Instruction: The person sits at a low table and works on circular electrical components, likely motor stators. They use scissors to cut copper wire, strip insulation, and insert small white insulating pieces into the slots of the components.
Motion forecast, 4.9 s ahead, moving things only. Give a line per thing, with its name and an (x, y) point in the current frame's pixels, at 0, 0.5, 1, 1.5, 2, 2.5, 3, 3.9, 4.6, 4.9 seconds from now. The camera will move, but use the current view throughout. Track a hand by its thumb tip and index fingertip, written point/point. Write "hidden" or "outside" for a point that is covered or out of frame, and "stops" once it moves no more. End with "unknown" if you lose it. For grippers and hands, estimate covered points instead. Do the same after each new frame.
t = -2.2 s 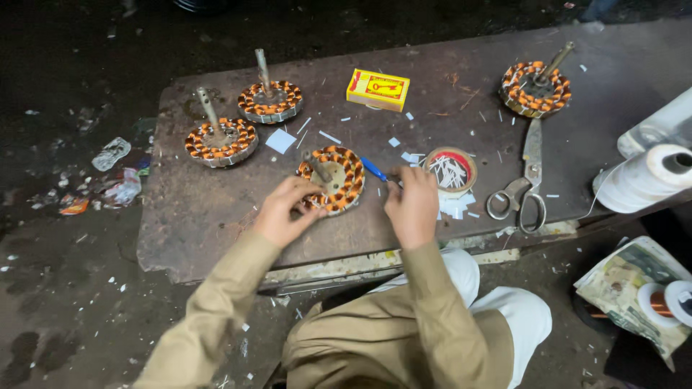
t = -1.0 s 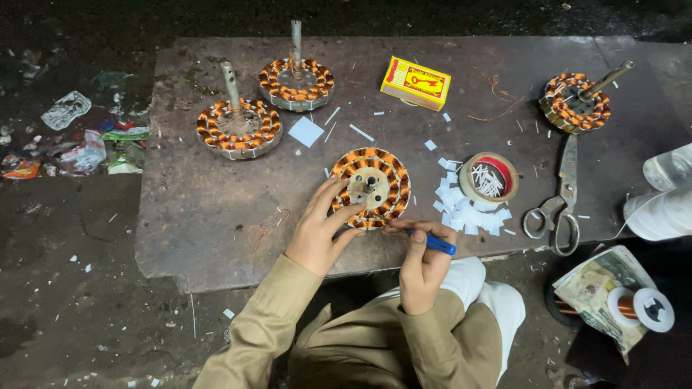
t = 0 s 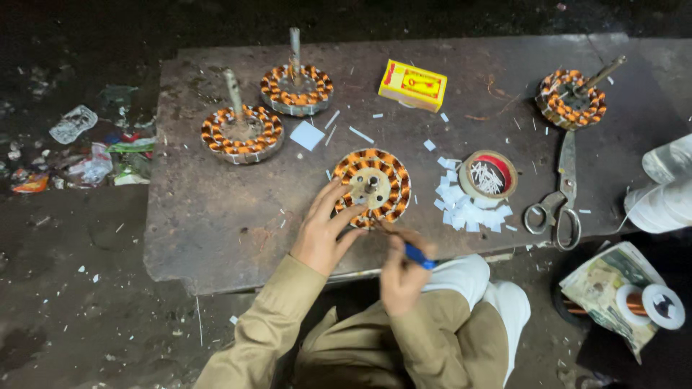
blue-handled screwdriver: (409, 250) (423, 244) (407, 243) (425, 242) (418, 245) (434, 237) (421, 241) (415, 232) (462, 225) (418, 202)
right hand: (395, 236)/(403, 230) (411, 234)/(414, 231) (390, 230)/(398, 231) (414, 228)/(413, 225) (400, 228)/(403, 225) (412, 218)/(412, 215) (398, 224)/(416, 221) (391, 213)/(404, 219) (433, 213)/(438, 212) (409, 203)/(424, 196)

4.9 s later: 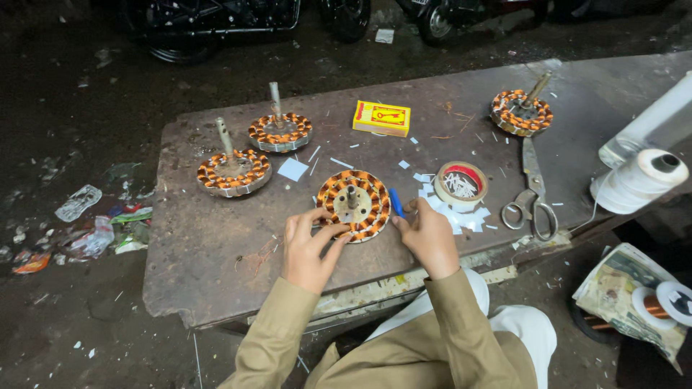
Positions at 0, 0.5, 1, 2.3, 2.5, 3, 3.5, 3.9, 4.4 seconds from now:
left hand: (346, 238)/(344, 226) (335, 271)/(331, 263) (374, 252)/(378, 244) (356, 232)/(360, 228) (358, 247)/(359, 237) (364, 242)/(377, 239) (376, 247)/(379, 241) (361, 250)/(364, 242) (360, 262)/(362, 257)
right hand: (394, 219)/(408, 211) (371, 222)/(362, 215) (396, 266)/(389, 269) (354, 278)/(363, 245) (395, 228)/(402, 211) (382, 232)/(388, 221) (395, 253)/(404, 229) (348, 226)/(345, 203) (356, 242)/(357, 230)

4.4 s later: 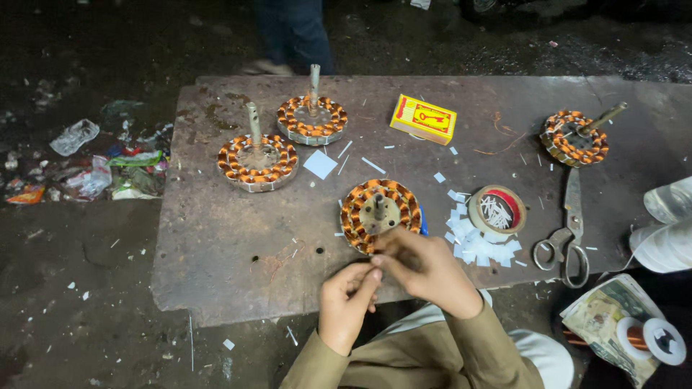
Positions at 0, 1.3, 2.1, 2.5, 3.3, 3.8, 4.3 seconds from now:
copper-wound stator with shaft: (379, 215) (379, 219) (379, 222) (375, 219) (376, 221) (379, 222) (366, 223)
left hand: (377, 276)/(379, 270) (396, 292)/(396, 283) (388, 279)/(384, 275) (369, 269)/(368, 263) (376, 278)/(373, 275) (383, 291)/(380, 282) (361, 280)/(362, 273)
right hand: (381, 263)/(382, 249) (386, 266)/(388, 261) (396, 272)/(400, 262) (410, 257)/(417, 248) (405, 268)/(416, 264) (388, 264)/(402, 260) (398, 283)/(404, 274)

